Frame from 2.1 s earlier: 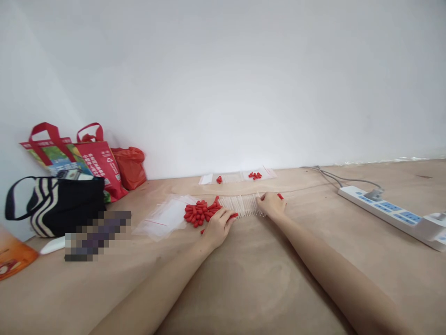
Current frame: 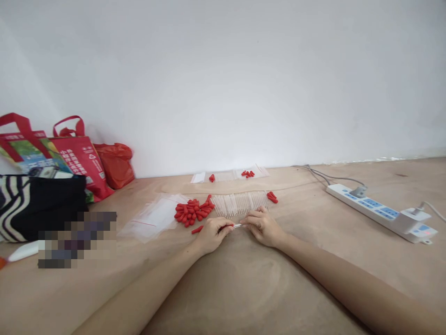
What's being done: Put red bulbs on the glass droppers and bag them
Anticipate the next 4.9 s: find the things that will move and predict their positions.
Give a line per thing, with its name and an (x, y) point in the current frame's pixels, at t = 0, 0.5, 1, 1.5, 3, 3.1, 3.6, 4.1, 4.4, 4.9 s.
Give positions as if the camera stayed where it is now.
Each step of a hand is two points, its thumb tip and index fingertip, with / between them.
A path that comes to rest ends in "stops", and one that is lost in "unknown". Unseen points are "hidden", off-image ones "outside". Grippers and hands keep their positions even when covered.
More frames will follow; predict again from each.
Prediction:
red rubber bulb: (228, 226) (229, 230) (226, 225) (225, 228) (275, 193) stops
glass dropper tube: (239, 225) (239, 228) (241, 223) (240, 226) (282, 201) (282, 200) (284, 204) stops
red rubber bulb: (197, 230) (197, 230) (197, 230) (197, 230) (207, 223) (208, 224) (222, 224) (231, 226) stops
glass dropper tube: hidden hidden hidden hidden hidden hidden (251, 203) (250, 201) (245, 206) (243, 211)
left hand: (233, 226)/(236, 230) (235, 231)/(236, 234) (231, 227)/(232, 226) (231, 228)/(232, 230) (211, 223)/(212, 220) (215, 223)/(215, 221) (229, 223)/(228, 223) (234, 228)/(234, 227) (232, 227)/(235, 222) (233, 228)/(235, 227)
right hand: (245, 225)/(241, 228) (244, 227)/(241, 231) (243, 224)/(240, 224) (246, 225)/(243, 229) (281, 200)/(283, 202) (280, 198)/(280, 200) (249, 204)/(255, 207) (253, 204)/(258, 208) (256, 202)/(260, 207) (243, 213)/(242, 210)

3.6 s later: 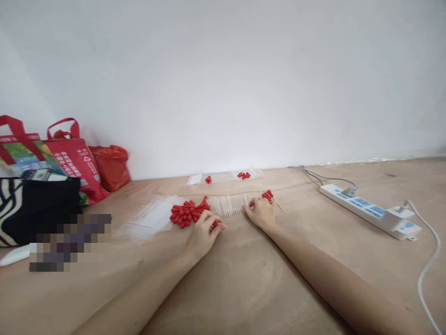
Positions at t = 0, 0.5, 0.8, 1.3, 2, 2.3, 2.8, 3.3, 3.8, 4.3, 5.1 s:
red rubber bulb: (216, 224) (225, 227) (224, 225) (223, 227) (218, 221) (220, 219) (220, 219) (222, 222) (224, 228) (225, 230) (226, 234)
glass dropper tube: (247, 204) (246, 202) (241, 207) (238, 212) (238, 216) (238, 218) (237, 218) (237, 221) (238, 225) (238, 228) (237, 231)
left hand: (224, 224)/(223, 224) (229, 229)/(229, 228) (228, 227)/(230, 223) (228, 229)/(230, 228) (222, 223)/(226, 221) (223, 222)/(226, 221) (222, 221)/(226, 221) (225, 224)/(228, 225) (227, 228)/(230, 230) (229, 232)/(231, 236) (228, 234)/(233, 235)
right hand: (245, 205)/(250, 208) (249, 204)/(253, 209) (252, 203)/(255, 208) (239, 214)/(237, 211) (250, 213)/(249, 215) (251, 219)/(250, 222) (250, 219)/(249, 222) (246, 220)/(248, 225) (247, 221)/(248, 227) (245, 225)/(248, 234) (242, 233)/(247, 234)

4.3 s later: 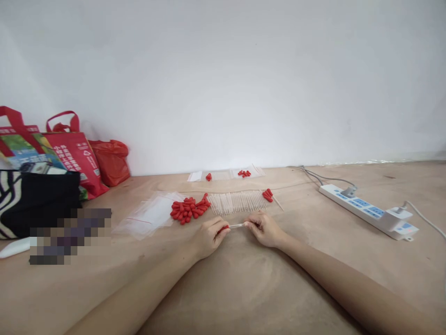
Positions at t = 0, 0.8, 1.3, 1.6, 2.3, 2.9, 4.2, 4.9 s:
red rubber bulb: (225, 227) (225, 230) (268, 186) (268, 191) hidden hidden hidden hidden
glass dropper tube: (238, 225) (237, 228) (275, 196) (275, 199) hidden hidden hidden hidden
red rubber bulb: hidden hidden hidden hidden (270, 197) (249, 209) (243, 215) (240, 224)
glass dropper tube: hidden hidden hidden hidden hidden (223, 202) (223, 218) (228, 225)
left hand: (229, 229)/(230, 233) (228, 231)/(232, 232) (224, 229)/(228, 225) (224, 229)/(227, 227) (223, 228)/(226, 226) (224, 198)/(222, 199) (219, 222)/(221, 222) (224, 226)/(227, 226)
right hand: (244, 222)/(247, 232) (241, 231)/(246, 231) (274, 195)/(276, 202) (274, 198)/(276, 204) (270, 200)/(270, 199) (254, 211)/(254, 211) (246, 216)/(238, 217) (239, 227)/(233, 227)

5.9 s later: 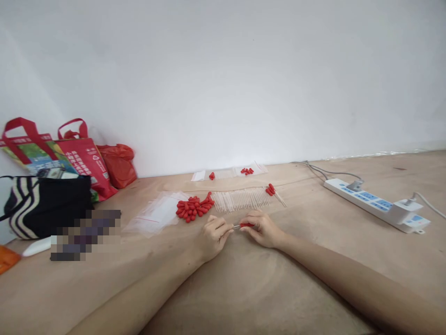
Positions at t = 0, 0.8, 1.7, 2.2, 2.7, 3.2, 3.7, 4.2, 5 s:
red rubber bulb: (246, 225) (247, 215) (269, 186) hidden hidden hidden hidden hidden hidden
glass dropper tube: (234, 228) (235, 221) (278, 197) hidden hidden hidden hidden hidden hidden
red rubber bulb: hidden hidden hidden hidden (271, 187) (270, 187) (271, 187) (261, 180) (243, 215)
glass dropper tube: hidden hidden hidden hidden hidden (224, 199) (226, 200) (223, 196) (230, 217)
left hand: (232, 230)/(234, 230) (234, 224)/(236, 224) (232, 226)/(238, 228) (232, 226)/(237, 228) (220, 208)/(219, 207) (228, 200)/(224, 200) (226, 201)/(220, 197) (223, 193)/(221, 195) (223, 219)/(227, 221)
right hand: (241, 229)/(239, 229) (240, 221)/(239, 214) (267, 186)/(269, 181) (271, 193)/(266, 191) (269, 189)/(270, 188) (272, 188)/(275, 189) (271, 191)/(272, 193) (261, 180)/(261, 181) (243, 218)/(241, 218)

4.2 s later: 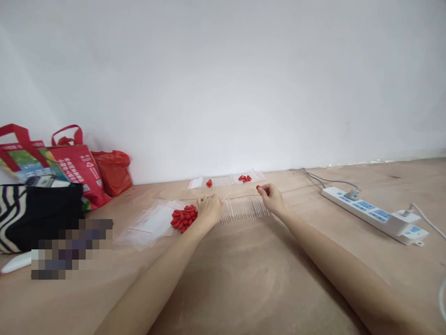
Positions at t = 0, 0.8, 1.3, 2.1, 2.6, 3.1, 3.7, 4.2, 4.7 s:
red rubber bulb: (259, 188) (241, 226) (241, 230) (245, 233) (247, 237) (246, 243) (246, 220) (269, 188) (275, 195)
glass dropper tube: (221, 205) (228, 228) (231, 231) (233, 234) (234, 237) (235, 242) (232, 230) (277, 203) (284, 206)
left hand: (220, 202)/(219, 204) (220, 231)/(225, 232) (223, 234)/(230, 231) (220, 237)/(233, 233) (221, 241)/(234, 236) (223, 242)/(234, 242) (229, 242)/(231, 225) (223, 238)/(228, 232) (224, 238)/(228, 238)
right hand: (259, 189)/(260, 189) (241, 230)/(239, 229) (242, 233)/(238, 234) (241, 236)/(240, 239) (243, 239)/(239, 242) (242, 247)/(237, 246) (243, 224)/(242, 218) (271, 193)/(266, 187) (279, 197)/(274, 193)

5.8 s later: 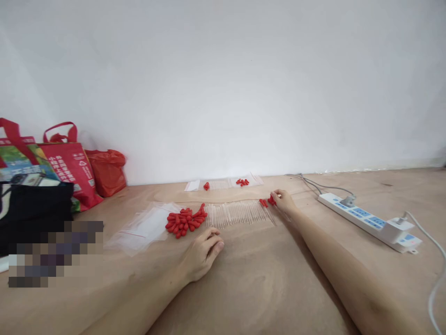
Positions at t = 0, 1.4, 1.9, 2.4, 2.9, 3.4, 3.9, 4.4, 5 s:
red rubber bulb: (262, 202) (266, 212) (250, 220) (238, 231) (239, 233) (240, 240) (240, 237) (242, 218) (273, 194)
glass dropper tube: hidden (224, 212) (224, 229) (226, 233) (227, 238) (228, 243) (228, 242) (230, 234) (278, 208)
left hand: (220, 244)/(224, 247) (225, 209)/(222, 208) (218, 230)/(221, 233) (219, 234)/(224, 236) (221, 239)/(227, 239) (222, 243)/(229, 244) (224, 242)/(230, 239) (226, 244)/(230, 243) (226, 249)/(230, 248)
right hand: (273, 193)/(271, 198) (259, 216)/(258, 214) (244, 224)/(240, 222) (235, 237)/(232, 236) (236, 239)/(232, 242) (234, 249)/(232, 249) (235, 243)/(233, 243) (233, 232)/(231, 233) (275, 203)/(275, 211)

